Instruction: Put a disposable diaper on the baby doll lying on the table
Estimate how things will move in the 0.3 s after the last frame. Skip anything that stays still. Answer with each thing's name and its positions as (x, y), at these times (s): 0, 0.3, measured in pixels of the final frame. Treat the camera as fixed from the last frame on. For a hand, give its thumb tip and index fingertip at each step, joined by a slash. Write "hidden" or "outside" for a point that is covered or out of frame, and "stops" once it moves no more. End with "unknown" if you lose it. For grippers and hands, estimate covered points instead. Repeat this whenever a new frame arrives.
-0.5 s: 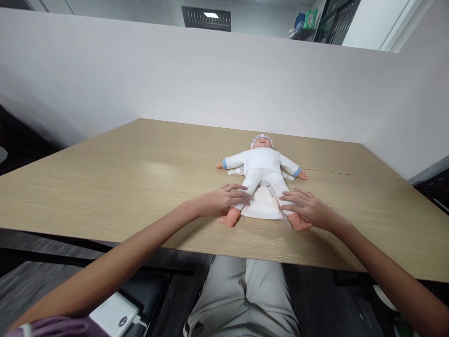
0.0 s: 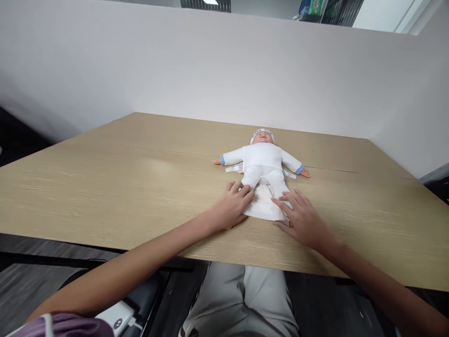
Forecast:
white disposable diaper: (264, 200) (264, 188)
left hand: (248, 213)/(251, 201) (254, 190)/(256, 188)
right hand: (274, 222)/(272, 201) (282, 191)/(278, 193)

